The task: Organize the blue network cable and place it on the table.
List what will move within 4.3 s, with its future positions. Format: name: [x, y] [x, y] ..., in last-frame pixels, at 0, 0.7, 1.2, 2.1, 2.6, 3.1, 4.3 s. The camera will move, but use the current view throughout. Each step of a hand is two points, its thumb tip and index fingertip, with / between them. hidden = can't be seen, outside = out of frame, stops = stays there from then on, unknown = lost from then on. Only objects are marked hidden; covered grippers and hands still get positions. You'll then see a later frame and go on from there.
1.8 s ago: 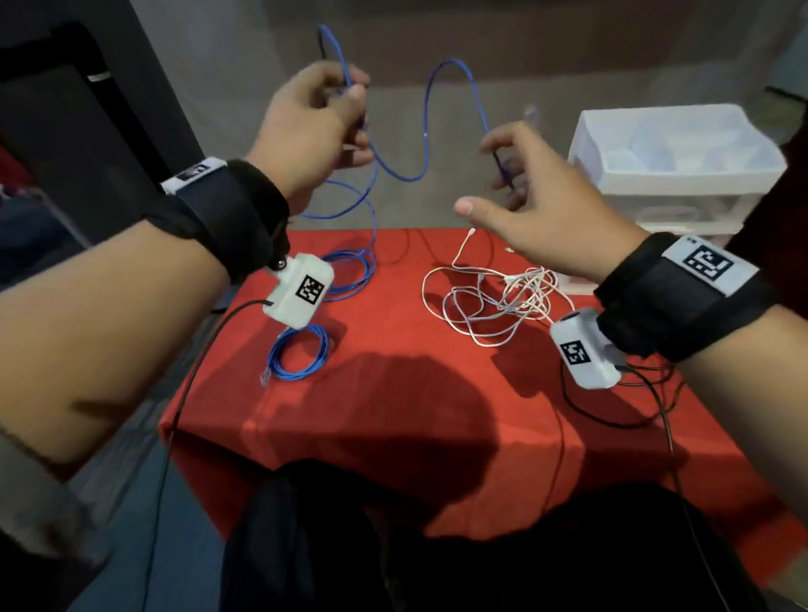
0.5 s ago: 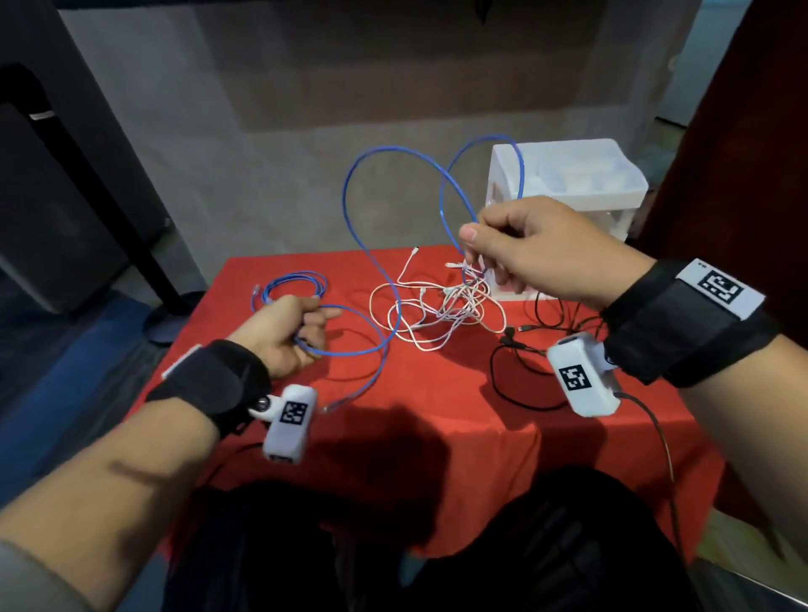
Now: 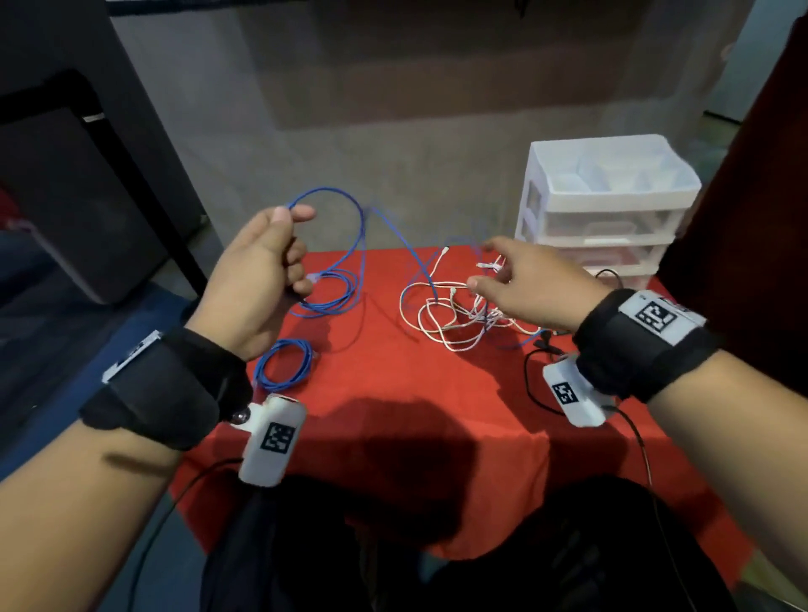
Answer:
blue network cable: [369, 221] [417, 286] [422, 299] [440, 321] [441, 326] [438, 331] [437, 298]
left hand: [284, 212]/[310, 216] [358, 263]/[366, 256] [382, 243]/[398, 233] [428, 263]/[434, 262] [435, 253]/[445, 270] [431, 240]/[439, 278] [387, 218]/[397, 252]
right hand: [469, 278]/[477, 252] [477, 258]/[465, 273] [462, 267]/[448, 288] [477, 224]/[457, 256] [463, 231]/[453, 238] [459, 234]/[458, 217] [462, 295]/[470, 303]

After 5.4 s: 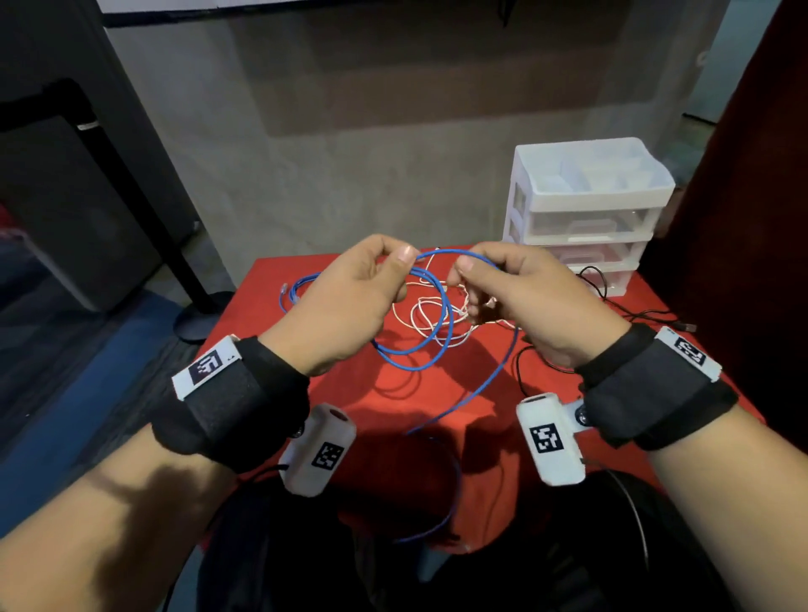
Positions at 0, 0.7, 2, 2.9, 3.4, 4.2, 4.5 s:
blue network cable: [423, 318] [427, 325] [437, 324] [375, 278] [421, 300] [434, 333] [429, 330]
left hand: [407, 245]/[413, 266] [419, 255]/[414, 297] [438, 249]/[431, 287] [330, 221]/[341, 245] [387, 265]/[401, 277] [436, 267]/[432, 292] [426, 271]/[430, 284]
right hand: [459, 263]/[451, 285] [481, 236]/[469, 268] [457, 269]/[445, 242] [466, 310]/[474, 327] [473, 273]/[470, 278] [450, 308]/[434, 278] [452, 288]/[457, 314]

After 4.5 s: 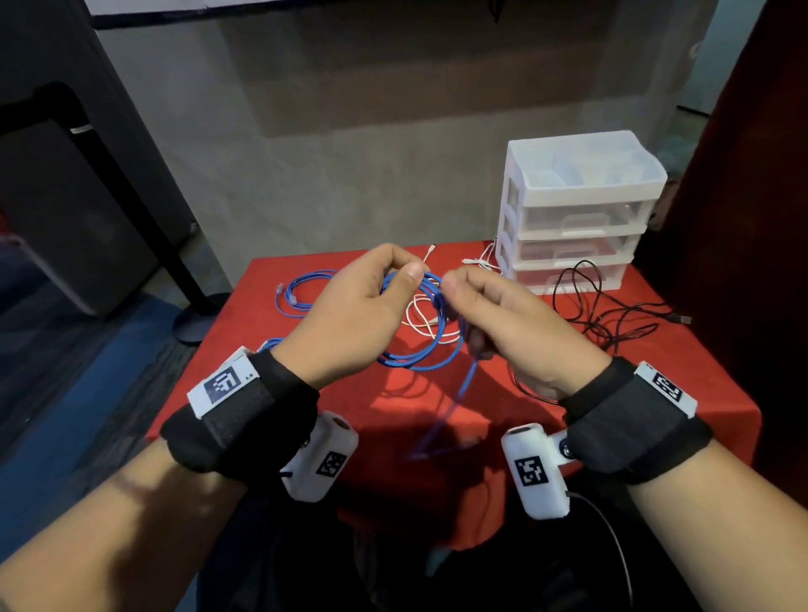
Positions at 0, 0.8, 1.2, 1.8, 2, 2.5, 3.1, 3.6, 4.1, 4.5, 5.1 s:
blue network cable: [420, 326] [380, 312] [386, 301] [413, 287] [406, 291] [419, 315] [385, 322] [412, 328] [398, 315] [373, 305] [402, 298]
left hand: [416, 266]/[421, 279] [378, 253]/[376, 289] [353, 254]/[356, 280] [379, 258]/[401, 270] [357, 251]/[379, 269] [394, 257]/[393, 292] [373, 262]/[361, 305] [391, 270]/[387, 310] [372, 262]/[360, 290] [339, 256]/[350, 284] [360, 258]/[388, 281]
right hand: [443, 282]/[448, 309] [466, 293]/[466, 315] [463, 324]/[463, 326] [449, 287]/[449, 284] [434, 328]/[423, 326] [443, 316]/[427, 324] [480, 302]/[476, 316] [422, 325]/[436, 327] [415, 333]/[420, 350] [458, 321]/[445, 327] [434, 319]/[448, 325]

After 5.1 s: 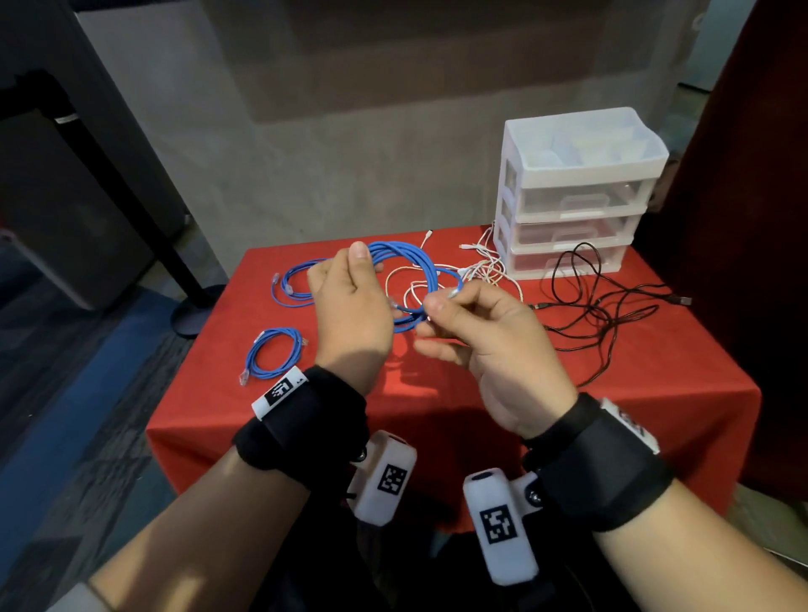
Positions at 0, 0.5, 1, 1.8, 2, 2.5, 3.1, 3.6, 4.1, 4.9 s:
blue network cable: [398, 285] [406, 298] [413, 292] [405, 295] [402, 287] [319, 331] [283, 353] [299, 362] stops
blue network cable: [297, 284] [297, 284] [297, 284] [297, 284] [297, 284] [297, 284] [297, 284] [308, 243] [370, 220] [405, 299]
left hand: [353, 244]/[383, 267] [362, 266]/[389, 283] [367, 249]/[399, 270] [371, 279]/[389, 294] [365, 278]/[389, 287] [308, 322]/[304, 320] [276, 330]/[258, 347] [335, 308]/[324, 304] [361, 253]/[356, 263] [319, 243]/[341, 265]
right hand: [430, 305]/[444, 311] [424, 313]/[415, 326] [433, 313]/[429, 299] [421, 313]/[423, 314] [421, 304]/[420, 304] [439, 347]/[437, 352] [454, 356]/[453, 367] [418, 385]/[425, 371] [417, 352]/[417, 335] [490, 295]/[504, 281]

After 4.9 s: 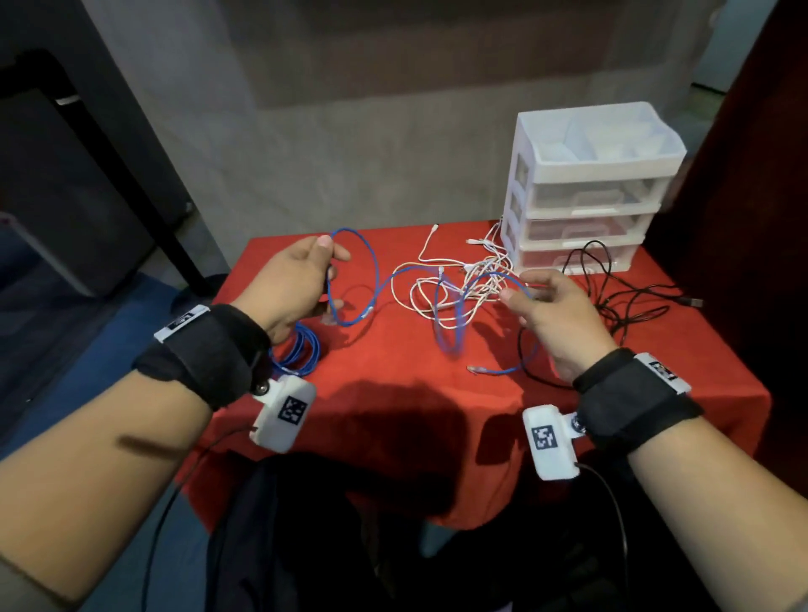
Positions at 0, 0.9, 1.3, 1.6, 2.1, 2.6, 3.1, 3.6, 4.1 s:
blue network cable: [423, 293] [461, 308] [468, 316] [468, 315] [460, 330] [464, 337] [454, 343] [460, 368] [462, 321]
left hand: [327, 234]/[349, 256] [363, 226]/[379, 255] [351, 221]/[377, 245] [369, 221]/[399, 243] [427, 313]/[427, 324] [406, 302]/[402, 287] [386, 298]/[395, 302] [416, 297]/[421, 323] [368, 268]/[371, 294]
right hand: [500, 292]/[515, 278] [509, 261]/[494, 278] [502, 258]/[486, 270] [491, 280]/[486, 265] [490, 270]/[486, 257] [506, 272]/[486, 268] [499, 292]/[475, 289] [472, 283]/[469, 320] [516, 262]/[509, 278]

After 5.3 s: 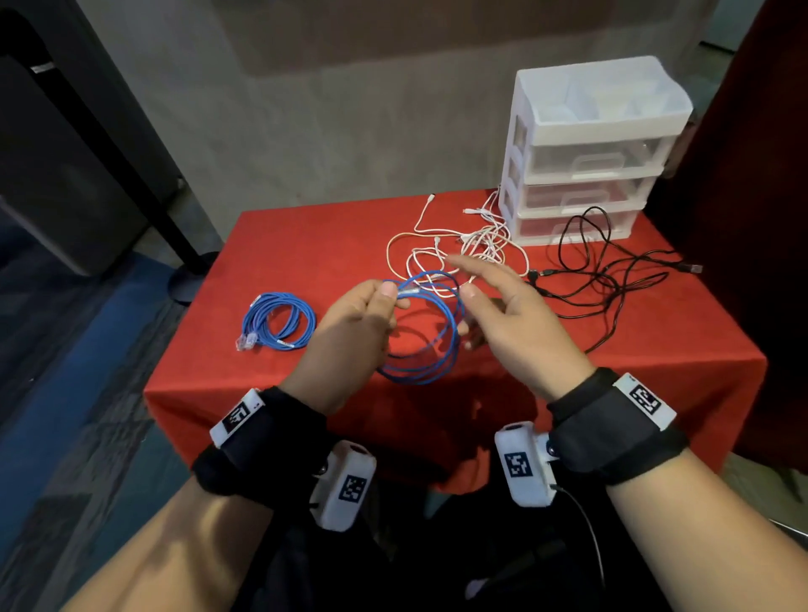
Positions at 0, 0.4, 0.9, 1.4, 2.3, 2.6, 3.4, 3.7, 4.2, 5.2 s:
blue network cable: [420, 328] [420, 335] [409, 336] [421, 324] [391, 313] [423, 304] [417, 316] [428, 310] [358, 302] [400, 282]
left hand: [389, 280]/[406, 304] [395, 299]/[396, 336] [363, 307]/[381, 325] [371, 303]/[394, 316] [331, 267]/[351, 289] [383, 271]/[402, 295] [378, 285]/[397, 289] [385, 277]/[415, 283] [291, 261]/[302, 288] [363, 278]/[375, 296]
right hand: [461, 289]/[442, 269] [453, 270]/[442, 284] [446, 307]/[445, 322] [431, 319]/[418, 327] [479, 295]/[478, 260] [416, 307]/[409, 309] [425, 312]/[448, 342] [431, 307]/[428, 309] [491, 297]/[486, 287] [443, 281]/[426, 289]

